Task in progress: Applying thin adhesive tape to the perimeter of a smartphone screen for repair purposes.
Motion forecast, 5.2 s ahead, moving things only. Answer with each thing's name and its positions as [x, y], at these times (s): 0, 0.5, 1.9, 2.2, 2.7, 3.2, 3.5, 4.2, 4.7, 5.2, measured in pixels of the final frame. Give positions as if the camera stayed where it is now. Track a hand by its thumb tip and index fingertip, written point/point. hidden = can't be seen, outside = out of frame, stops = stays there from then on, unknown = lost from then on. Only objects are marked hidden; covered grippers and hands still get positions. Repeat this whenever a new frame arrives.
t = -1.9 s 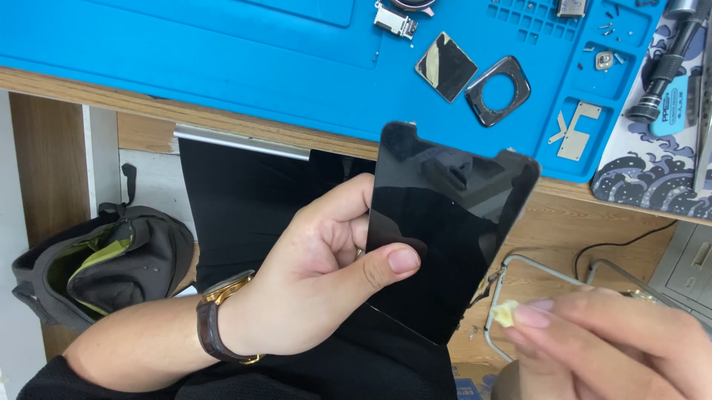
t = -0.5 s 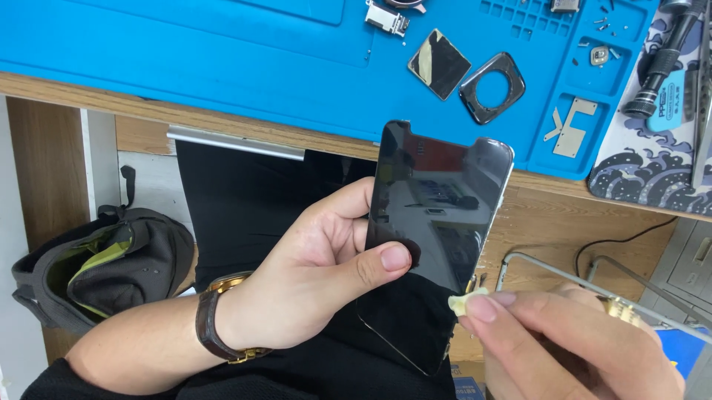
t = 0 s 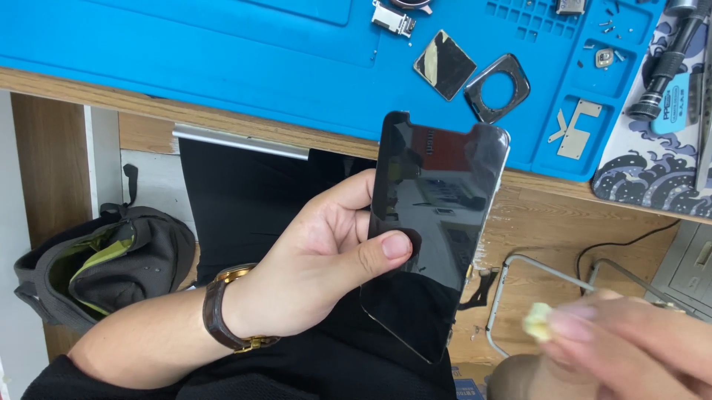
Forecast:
black smartphone screen: [428, 231] [429, 227] [419, 204] [415, 206] [419, 214] [418, 220] [417, 220] [438, 243] [446, 264] [449, 275]
crumpled pale yellow tape wad: [537, 322] [510, 334] [510, 338] [524, 357] [494, 365] [477, 355] [461, 351] [462, 329] [540, 329] [490, 313]
left hand: [404, 243]/[431, 188] [403, 238]/[432, 177] [393, 238]/[399, 197] [384, 233]/[401, 184] [387, 233]/[417, 175] [387, 234]/[418, 181] [390, 233]/[417, 182] [406, 259]/[439, 200] [414, 274]/[441, 243] [420, 282]/[445, 253]
right hand: [539, 381]/[529, 321] [562, 362]/[535, 338] [528, 364]/[515, 327] [531, 382]/[512, 346] [492, 383]/[484, 352] [503, 378]/[486, 347] [475, 374]/[464, 349] [487, 369]/[474, 320] [580, 368]/[554, 323] [498, 360]/[499, 294]

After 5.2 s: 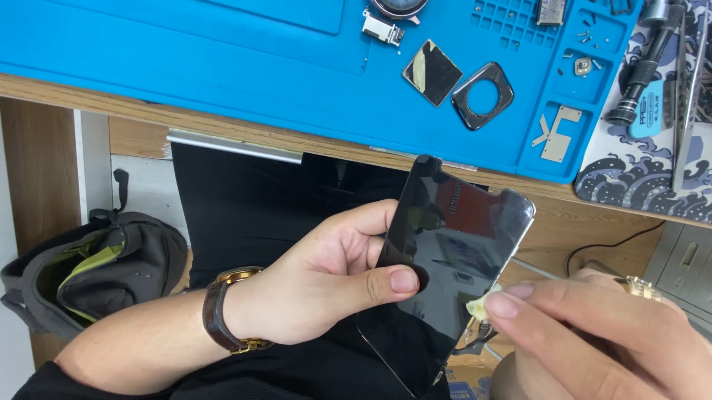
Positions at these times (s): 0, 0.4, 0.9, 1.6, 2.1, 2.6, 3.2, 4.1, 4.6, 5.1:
black smartphone screen: [441, 269] [441, 267] [441, 268] [439, 273] [429, 273] [421, 289] [424, 287] [424, 287] [429, 294] [430, 297]
crumpled pale yellow tape wad: [481, 306] [562, 311] [485, 291] [557, 325] [467, 290] [551, 308] [481, 320] [485, 316] [479, 323] [481, 322]
left hand: [414, 275]/[437, 248] [415, 277]/[437, 249] [415, 284]/[438, 250] [409, 288]/[417, 267] [411, 286]/[435, 245] [412, 292]/[440, 243] [405, 299]/[431, 253] [405, 298]/[425, 269] [408, 304]/[430, 271] [409, 309]/[435, 271]
right hand: [488, 351]/[489, 286] [566, 313]/[573, 311] [510, 331]/[498, 302] [552, 337]/[546, 312] [488, 290]/[475, 293] [559, 316]/[566, 301] [489, 310]/[486, 309] [500, 324]/[505, 315] [491, 325]/[497, 314] [488, 329]/[504, 320]

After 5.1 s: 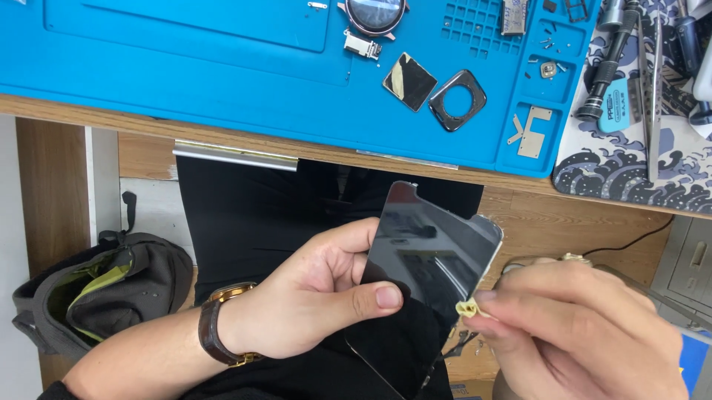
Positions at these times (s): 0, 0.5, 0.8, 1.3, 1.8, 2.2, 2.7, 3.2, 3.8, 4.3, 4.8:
black smartphone screen: [419, 287] [428, 279] [424, 277] [428, 285] [438, 303] [439, 309] [445, 307] [457, 310] [456, 303] [456, 304] [432, 308]
crumpled pale yellow tape wad: [468, 308] [503, 285] [531, 277] [526, 270] [566, 261] [566, 283] [550, 294] [560, 291] [557, 288] [556, 286] [542, 283]
left hand: [400, 297]/[424, 263] [406, 297]/[424, 269] [405, 294]/[421, 269] [405, 302]/[360, 296] [411, 319]/[423, 301] [414, 328]/[414, 317] [408, 333]/[410, 305] [414, 330]/[437, 300] [414, 326]/[438, 297] [413, 323]/[439, 293] [415, 328]/[418, 314]
right hand: [475, 315]/[489, 304] [507, 285]/[524, 283] [504, 275]/[517, 271] [534, 272]/[537, 264] [574, 257]/[572, 263] [583, 280]/[533, 275] [520, 292]/[511, 277] [526, 286]/[512, 285] [525, 282]/[513, 284] [532, 278]/[508, 282] [535, 278]/[514, 271]

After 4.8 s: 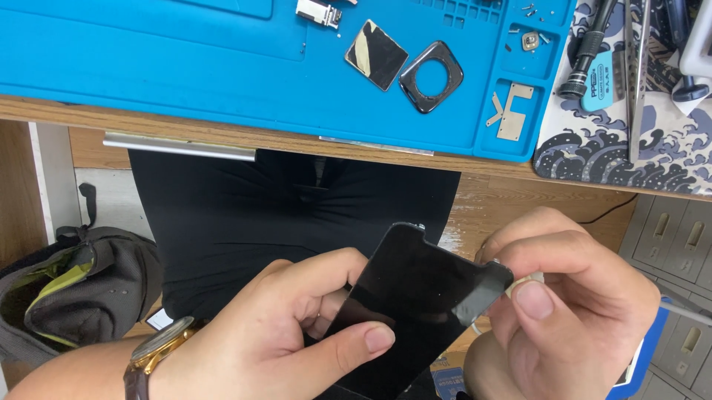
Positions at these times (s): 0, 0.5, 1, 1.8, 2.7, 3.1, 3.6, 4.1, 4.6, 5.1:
black smartphone screen: [409, 311] [406, 316] [406, 302] [427, 298] [423, 295] [407, 298] [408, 312] [405, 301] [408, 293] [405, 281]
crumpled pale yellow tape wad: [527, 281] [533, 275] [532, 282] [537, 286] [535, 282] [524, 288] [521, 283] [525, 275] [505, 279] [498, 268]
left hand: [391, 334]/[395, 317] [388, 334]/[405, 307] [384, 323]/[394, 299] [389, 325]/[395, 302] [386, 320]/[392, 300] [384, 321]/[383, 299] [391, 326]/[390, 315] [394, 315]/[404, 298] [387, 313]/[388, 299] [382, 308]/[381, 286]
right hand: [520, 277]/[497, 267] [513, 276]/[494, 265] [494, 275]/[493, 272] [500, 279]/[497, 277] [497, 274]/[493, 272] [548, 274]/[492, 274] [527, 276]/[495, 268] [523, 271]/[498, 263] [515, 264]/[494, 254] [508, 253]/[490, 243]

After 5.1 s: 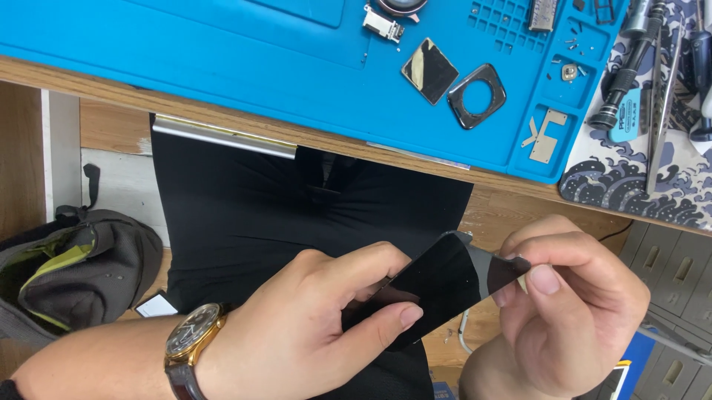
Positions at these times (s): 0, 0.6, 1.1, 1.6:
black smartphone screen: [434, 288] [428, 272] [343, 230] outside
crumpled pale yellow tape wad: [523, 282] hidden hidden [653, 174]
left hand: [413, 311]/[412, 291] [395, 304]/[399, 282] [292, 237]/[309, 177] outside
right hand: [535, 269]/[514, 258] [518, 243]/[512, 234] [549, 240]/[543, 221] [662, 172]/[669, 161]

